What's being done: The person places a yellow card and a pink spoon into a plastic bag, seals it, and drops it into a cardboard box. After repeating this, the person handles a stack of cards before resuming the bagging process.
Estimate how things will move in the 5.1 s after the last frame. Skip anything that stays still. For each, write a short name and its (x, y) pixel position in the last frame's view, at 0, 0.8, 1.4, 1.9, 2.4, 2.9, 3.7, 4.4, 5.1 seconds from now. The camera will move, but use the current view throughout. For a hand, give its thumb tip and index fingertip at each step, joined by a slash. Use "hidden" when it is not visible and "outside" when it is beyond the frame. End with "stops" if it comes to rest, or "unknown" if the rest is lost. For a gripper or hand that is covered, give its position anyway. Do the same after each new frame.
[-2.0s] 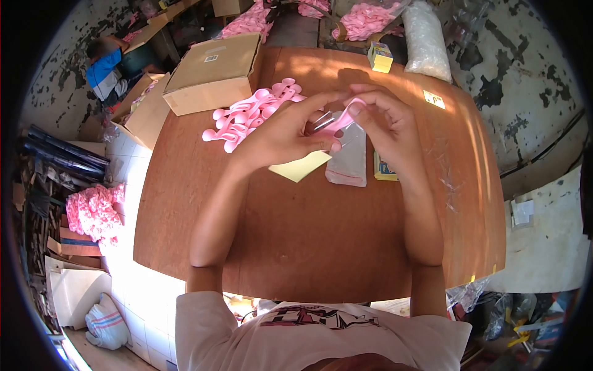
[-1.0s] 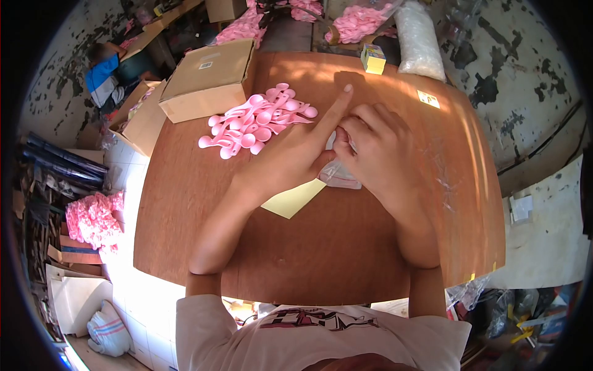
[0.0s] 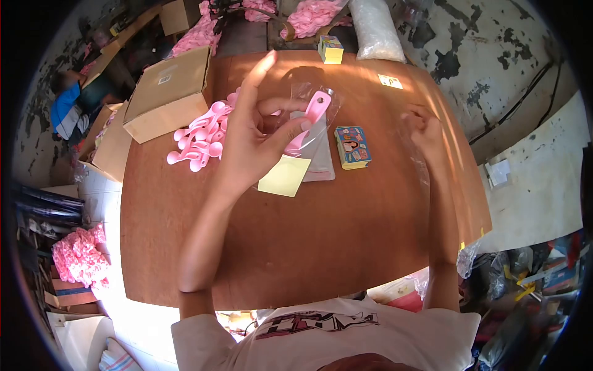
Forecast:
clear plastic bag: (301, 134) (301, 137) (303, 122) (305, 136) (303, 143) (213, 237) hidden hidden hidden
yellow card: (284, 176) (298, 151) (294, 148) (307, 152) (303, 158) (208, 253) hidden hidden hidden
pink plastic spoon: (310, 118) (312, 134) (307, 113) (311, 112) (309, 118) (216, 227) hidden hidden hidden
clear plastic bag: hidden hidden hidden hidden hidden (312, 140) (310, 145) (310, 145) (314, 159)
yellow card: (352, 146) (352, 146) (352, 146) (352, 146) (352, 146) (352, 146) (352, 146) (349, 141) (343, 118)
left hand: (305, 117)/(269, 52) (321, 152)/(306, 81) (302, 128)/(295, 88) (280, 98)/(285, 87) (272, 122)/(282, 113) (199, 247)/(189, 218) (284, 180)/(292, 158) (303, 144)/(305, 138) (320, 154)/(324, 137)
right hand: (406, 115)/(407, 107) (317, 109)/(315, 105) (335, 98)/(322, 71) (326, 99)/(319, 92) (337, 115)/(323, 111) (329, 125)/(327, 110) (322, 153)/(321, 156) (363, 153)/(359, 146) (369, 114)/(366, 112)

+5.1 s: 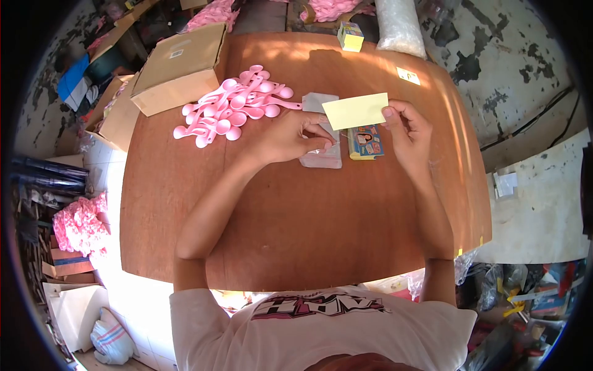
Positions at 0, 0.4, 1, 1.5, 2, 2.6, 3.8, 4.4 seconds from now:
clear plastic bag: (322, 147) (328, 150) (322, 137) (328, 144) (327, 145) (324, 140) (320, 125) (320, 137)
yellow card: (356, 110) (329, 154) (294, 143) (311, 163) (311, 165) (310, 158) (314, 111) hidden
left hand: (328, 143)/(335, 125) (338, 148)/(347, 120) (328, 125)/(334, 102) (335, 132)/(341, 108) (334, 130)/(341, 106) (331, 129)/(336, 104) (324, 109)/(326, 88) (336, 124)/(344, 110)
right hand: (383, 107)/(380, 105) (350, 135)/(352, 132) (379, 299)/(374, 301) (346, 278)/(343, 278) (344, 275)/(340, 274) (346, 280)/(342, 277) (340, 112)/(338, 105) (326, 151)/(318, 138)

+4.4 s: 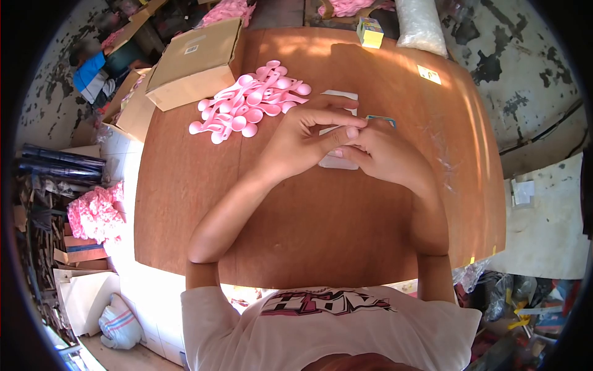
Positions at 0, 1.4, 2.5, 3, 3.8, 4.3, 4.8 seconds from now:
clear plastic bag: (335, 139) (247, 76) (309, 126) (335, 112) (321, 148) (327, 150) (328, 124)
yellow card: hidden (238, 95) (296, 146) (340, 127) (307, 172) (306, 178) (313, 163)
pink plastic spoon: hidden (293, 98) (329, 106) hidden hidden hidden (305, 137)
thin adhesive backing strip: hidden hidden hidden hidden hidden (343, 125) (448, 144)
left hand: (351, 127)/(361, 113) (247, 86)/(248, 66) (324, 135)/(326, 110) (330, 120)/(325, 71) (331, 123)/(333, 101) (325, 132)/(337, 113) (318, 107)/(314, 74)
right hand: (341, 154)/(334, 139) (319, 89)/(315, 84) (347, 84)/(350, 69) (348, 95)/(343, 85) (348, 103)/(353, 92) (369, 109)/(365, 103) (450, 102)/(443, 101)

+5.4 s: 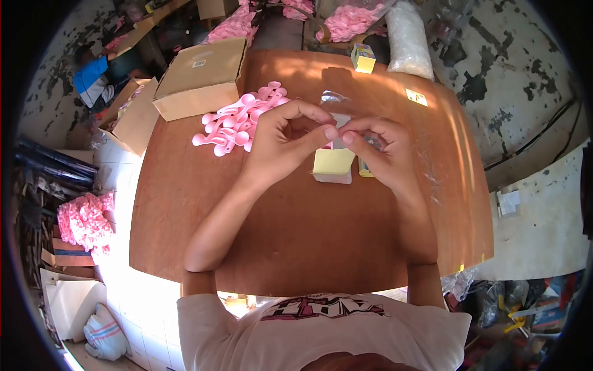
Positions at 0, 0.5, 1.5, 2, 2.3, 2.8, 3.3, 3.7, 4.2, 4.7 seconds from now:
clear plastic bag: (334, 141) (340, 139) (339, 159) (335, 155) (338, 150) (211, 269) hidden hidden hidden hidden
yellow card: (333, 161) (337, 159) (338, 169) (334, 166) (337, 160) (211, 277) hidden hidden hidden hidden
pink plastic spoon: (329, 145) (332, 136) (328, 135) (324, 129) (326, 125) (200, 259) hidden hidden hidden hidden
left hand: (333, 126)/(333, 119) (330, 124)/(334, 111) (310, 124)/(325, 121) (323, 138)/(329, 116) (322, 152)/(331, 114) (202, 279)/(197, 249) (233, 278)/(237, 250) (320, 154)/(336, 138) (241, 210)/(246, 186) (134, 311)/(133, 308)
right hand: (343, 137)/(339, 130) (361, 125)/(355, 114) (375, 134)/(362, 129) (356, 146)/(360, 129) (354, 149)/(365, 127) (368, 138)/(367, 117) (341, 166)/(341, 162) (348, 156)/(348, 157) (324, 196)/(322, 194) (214, 268)/(209, 265)

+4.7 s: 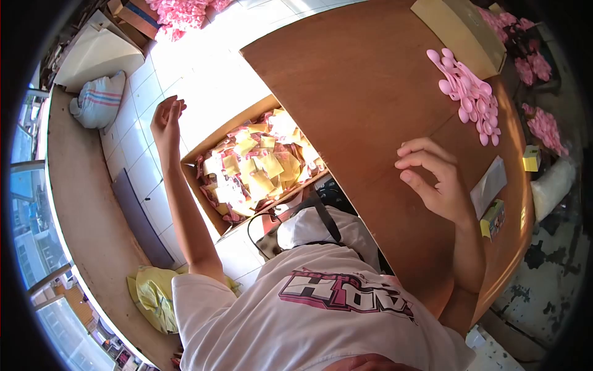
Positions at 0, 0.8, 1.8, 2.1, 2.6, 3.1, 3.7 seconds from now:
left hand: (178, 99)/(178, 94) (280, 154)/(266, 142) (249, 184)/(225, 181) (252, 183)/(229, 180) (226, 187)/(221, 181) (238, 161)/(222, 150) (268, 199)/(262, 201)
right hand: (404, 173)/(403, 166) (342, 164)/(354, 145) (341, 159)/(351, 139) (341, 161)/(354, 141) (343, 159)/(352, 138) (340, 157)/(350, 137) (348, 160)/(355, 140)

